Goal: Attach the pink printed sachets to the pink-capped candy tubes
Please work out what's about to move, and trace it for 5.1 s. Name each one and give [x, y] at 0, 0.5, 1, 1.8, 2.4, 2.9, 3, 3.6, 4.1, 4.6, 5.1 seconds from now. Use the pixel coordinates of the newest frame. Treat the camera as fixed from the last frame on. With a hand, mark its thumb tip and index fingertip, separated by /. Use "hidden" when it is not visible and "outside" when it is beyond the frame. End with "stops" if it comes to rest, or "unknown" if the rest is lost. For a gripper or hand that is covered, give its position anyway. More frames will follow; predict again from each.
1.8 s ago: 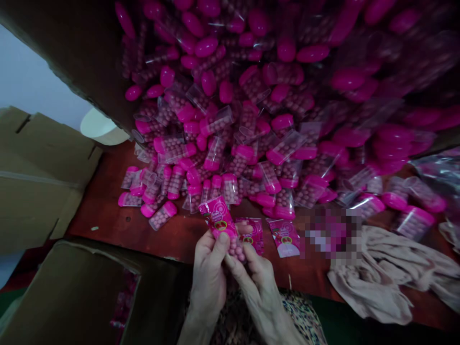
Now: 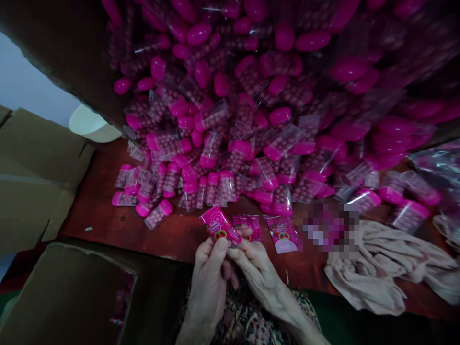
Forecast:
pink printed sachet: [219, 226] [210, 236] hidden hidden hidden hidden hidden hidden hidden hidden hidden
pink-capped candy tube: [226, 235] [217, 244] hidden hidden hidden hidden hidden hidden hidden hidden hidden
pink printed sachet: [247, 227] [247, 227] [247, 227] [247, 227] [247, 227] [247, 227] [247, 227] [242, 229] [242, 229] [241, 231] [238, 230]
beige cloth rag: [384, 261] [384, 261] [396, 273] [417, 265] [417, 265] [420, 257] [427, 254] [419, 261] stops
left hand: [225, 234]/[231, 241] [212, 247]/[217, 251] unknown
right hand: [228, 248]/[225, 266] [222, 259]/[217, 277] [355, 277]/[353, 273] [292, 241]/[293, 233] [296, 242]/[294, 236] [359, 256]/[358, 251] [366, 250]/[364, 247] [250, 238]/[248, 234] [258, 243]/[249, 236] [247, 244]/[245, 241] [247, 241]/[240, 230]

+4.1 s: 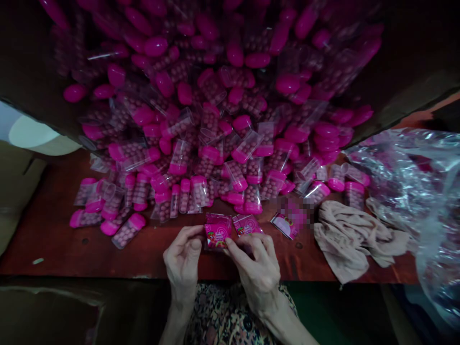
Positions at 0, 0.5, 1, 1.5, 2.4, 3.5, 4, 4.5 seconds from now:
pink printed sachet: [218, 233] [217, 235] [213, 234] [200, 236] [172, 229] [189, 222] [197, 224] [204, 223]
pink-capped candy tube: [235, 175] [235, 175] [235, 175] [235, 175] [226, 225] [212, 255] [212, 257] [218, 253]
left hand: [200, 237]/[204, 230] [220, 234]/[217, 233] [212, 230]/[207, 230] [194, 221]/[192, 222] [158, 222]/[158, 219] [173, 213]/[184, 213] [184, 211]/[191, 217] [197, 212]/[199, 215]
right hand: [232, 244]/[223, 239] [220, 247]/[219, 245] [220, 244]/[214, 234] [245, 210]/[231, 194] [258, 240]/[237, 226] [207, 246]/[213, 226] [205, 254]/[209, 231] [211, 251]/[215, 238]

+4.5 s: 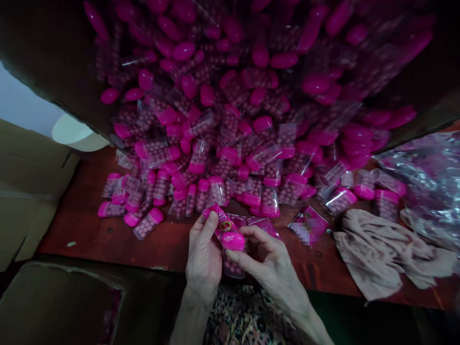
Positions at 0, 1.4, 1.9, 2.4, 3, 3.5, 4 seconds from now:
pink printed sachet: [221, 222] [230, 220] [219, 213] [229, 197] [231, 199] [233, 198] [234, 202]
pink-capped candy tube: [234, 253] [241, 252] [238, 240] [244, 223] [245, 226] stops
left hand: [216, 211]/[217, 214] [237, 234]/[238, 223] [228, 225]/[234, 221] [233, 204]/[253, 208] [238, 213]/[245, 215] [239, 204]/[243, 211] [240, 208]/[250, 209]
right hand: [229, 250]/[232, 238] [236, 255]/[255, 240] [239, 252]/[235, 249] [243, 235]/[238, 227] [241, 234]/[236, 234] [241, 230]/[237, 228] [241, 237]/[237, 225]

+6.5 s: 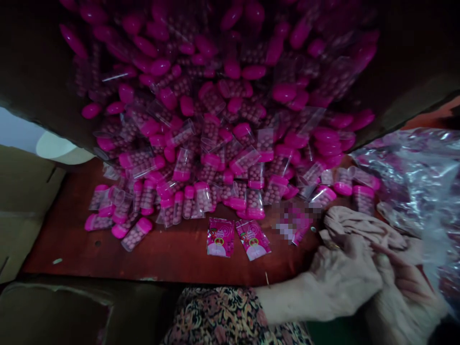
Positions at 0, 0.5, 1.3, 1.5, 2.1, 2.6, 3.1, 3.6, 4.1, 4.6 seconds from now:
pink printed sachet: [221, 238] [221, 238] [216, 229] [226, 232] [217, 221] [214, 221] [209, 219] [201, 204] [207, 207] [206, 200]
left hand: [364, 272]/[373, 248] [276, 256]/[288, 250] [218, 231]/[222, 232] [221, 224]/[221, 225] [219, 208]/[211, 210] [203, 209]/[200, 210] [191, 203]/[192, 206] [187, 194]/[194, 197] [195, 198]/[195, 201] [219, 205]/[207, 196]
right hand: [371, 249]/[370, 241] [305, 245]/[303, 233] [228, 242]/[222, 228] [226, 241]/[229, 233] [226, 223]/[225, 214] [239, 209]/[231, 207] [252, 167]/[246, 159] [246, 233]/[241, 215] [248, 229]/[247, 213] [241, 233]/[243, 213]

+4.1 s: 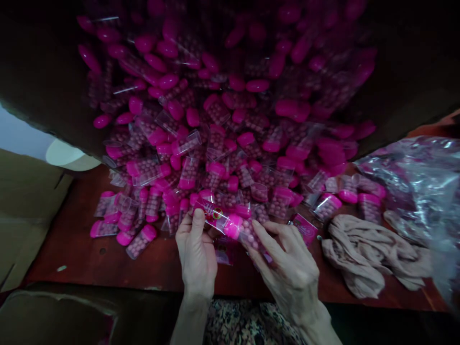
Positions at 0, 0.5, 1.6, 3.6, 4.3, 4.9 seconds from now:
pink printed sachet: [213, 216] [211, 209] [218, 207] hidden hidden hidden
left hand: [201, 207]/[201, 209] [225, 214]/[213, 205] [226, 219]/[228, 218] [232, 262]/[230, 248] [322, 279]/[344, 259] [204, 241]/[201, 234]
right hand: [254, 239]/[253, 222] [247, 242]/[249, 223] [243, 242]/[249, 231] [353, 257]/[351, 262] [356, 257]/[355, 253] [223, 246]/[222, 251]

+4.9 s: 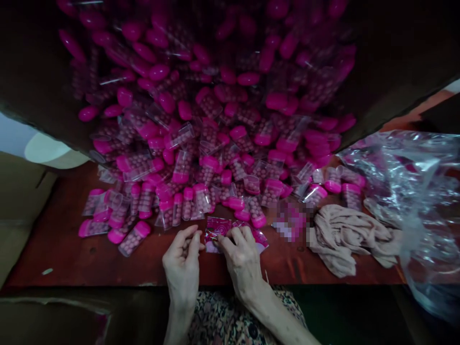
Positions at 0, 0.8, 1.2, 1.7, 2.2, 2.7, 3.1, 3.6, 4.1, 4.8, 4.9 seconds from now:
pink printed sachet: [216, 234] [219, 233] [220, 234] [223, 232] [218, 235] [215, 238] [217, 233] [219, 227] [217, 222] [219, 214] [223, 212]
pink-capped candy tube: [254, 212] [254, 212] [254, 212] [254, 212] [254, 212] [254, 211] [252, 211] [259, 214] [247, 240] stops
left hand: [199, 233]/[196, 227] [208, 227]/[207, 227] [215, 230]/[214, 229] [221, 231]/[216, 230] [223, 234]/[215, 228] [209, 225]/[207, 229] [205, 217]/[207, 217] [206, 209]/[206, 211] [208, 210]/[208, 213] [229, 214]/[225, 207] [236, 218]/[229, 208]
right hand: [218, 238]/[217, 242] [232, 237]/[222, 234] [231, 244]/[229, 230] [229, 238]/[227, 249] [231, 236]/[225, 236] [250, 214]/[247, 204] [270, 215]/[251, 200] [252, 219]/[253, 205] [235, 244]/[246, 232] [239, 240]/[248, 231] [242, 239]/[249, 230]

